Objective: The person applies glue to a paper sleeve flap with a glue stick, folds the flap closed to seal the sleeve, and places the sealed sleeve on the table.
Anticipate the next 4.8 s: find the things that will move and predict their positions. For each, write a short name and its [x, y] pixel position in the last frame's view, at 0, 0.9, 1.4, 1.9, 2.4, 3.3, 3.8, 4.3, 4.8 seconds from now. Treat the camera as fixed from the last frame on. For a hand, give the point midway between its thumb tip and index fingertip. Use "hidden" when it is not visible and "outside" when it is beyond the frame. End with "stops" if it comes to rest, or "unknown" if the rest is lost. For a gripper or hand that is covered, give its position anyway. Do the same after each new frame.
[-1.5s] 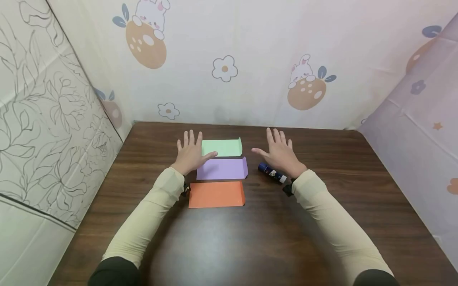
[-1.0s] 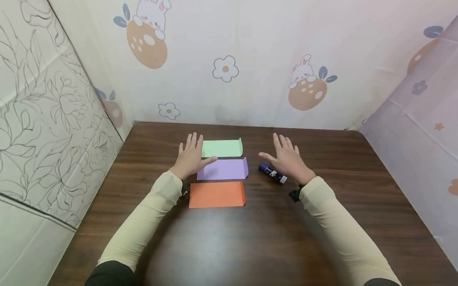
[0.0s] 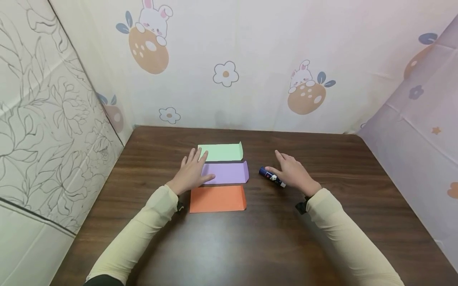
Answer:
blue and white glue stick: [276, 179] [276, 179] [272, 175] [272, 176] [272, 176] [271, 169] [265, 166] [262, 165] [260, 163]
dark blue glue stick cap: [263, 172] [263, 172] [263, 171] [263, 171] [263, 171] [261, 163] [254, 160] [251, 159] [249, 157]
left hand: [217, 163] [222, 181] [223, 191] [224, 199] [226, 199] [229, 201] [229, 200] [230, 187] [232, 173]
right hand: [279, 159] [279, 173] [279, 178] [280, 178] [281, 177] [277, 173] [270, 169] [267, 168] [264, 167]

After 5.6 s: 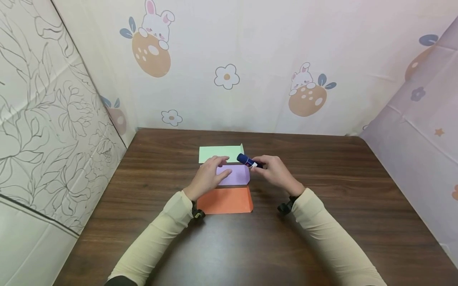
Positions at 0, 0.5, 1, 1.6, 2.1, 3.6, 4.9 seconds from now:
blue and white glue stick: [253, 164] [250, 165] [247, 167] [245, 169] [244, 168] stops
dark blue glue stick cap: [242, 158] [238, 159] [235, 162] [234, 165] [233, 163] [232, 159] [230, 159]
left hand: [237, 165] [240, 163] [243, 164] [244, 165] [244, 163] [243, 158] [241, 159]
right hand: [258, 167] [255, 168] [252, 171] [249, 174] [249, 172] stops

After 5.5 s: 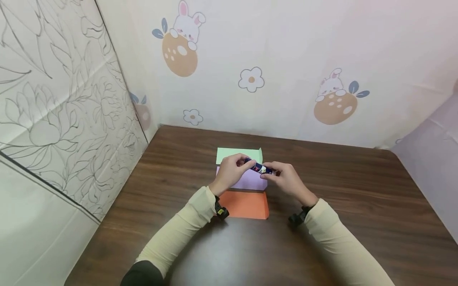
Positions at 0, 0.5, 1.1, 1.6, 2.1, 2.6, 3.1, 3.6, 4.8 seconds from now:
blue and white glue stick: [263, 169] [264, 169] [266, 167] [266, 166] [269, 166] [270, 165] [272, 163] [275, 163] [286, 160]
dark blue glue stick cap: [249, 163] [250, 162] [246, 160] [244, 160] [245, 161] [245, 162] [250, 163] [251, 165] [274, 179]
left hand: [261, 162] [263, 165] [256, 161] [256, 162] [254, 163] [256, 162] [260, 165] [261, 167] [282, 180]
right hand: [268, 173] [270, 172] [272, 171] [274, 171] [276, 171] [276, 170] [279, 167] [281, 167] [295, 163]

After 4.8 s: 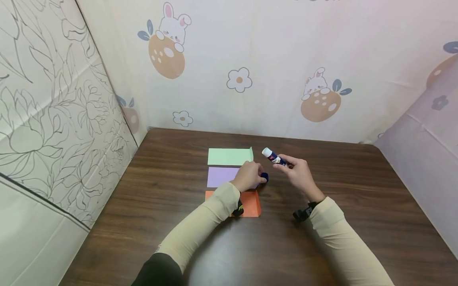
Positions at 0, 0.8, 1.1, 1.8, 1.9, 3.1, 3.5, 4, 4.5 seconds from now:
blue and white glue stick: [276, 158] [276, 159] [274, 159] [272, 159] [271, 160] [264, 165] [261, 167] stops
left hand: [272, 178] [274, 175] [265, 170] [255, 165] [256, 165] [263, 164] [263, 165] stops
right hand: [283, 161] [284, 161] [282, 162] [280, 162] [279, 163] [271, 169] [269, 172] stops

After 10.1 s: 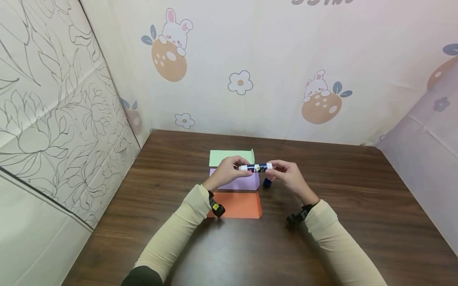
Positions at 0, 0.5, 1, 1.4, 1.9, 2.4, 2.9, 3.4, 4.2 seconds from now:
blue and white glue stick: [256, 168] [257, 168] [258, 169] [259, 169] [261, 168] [262, 168] [263, 170] [263, 172] [264, 177]
left hand: [258, 171] [259, 171] [260, 173] [260, 174] [262, 174] [261, 174] [253, 173] [249, 181] [249, 196]

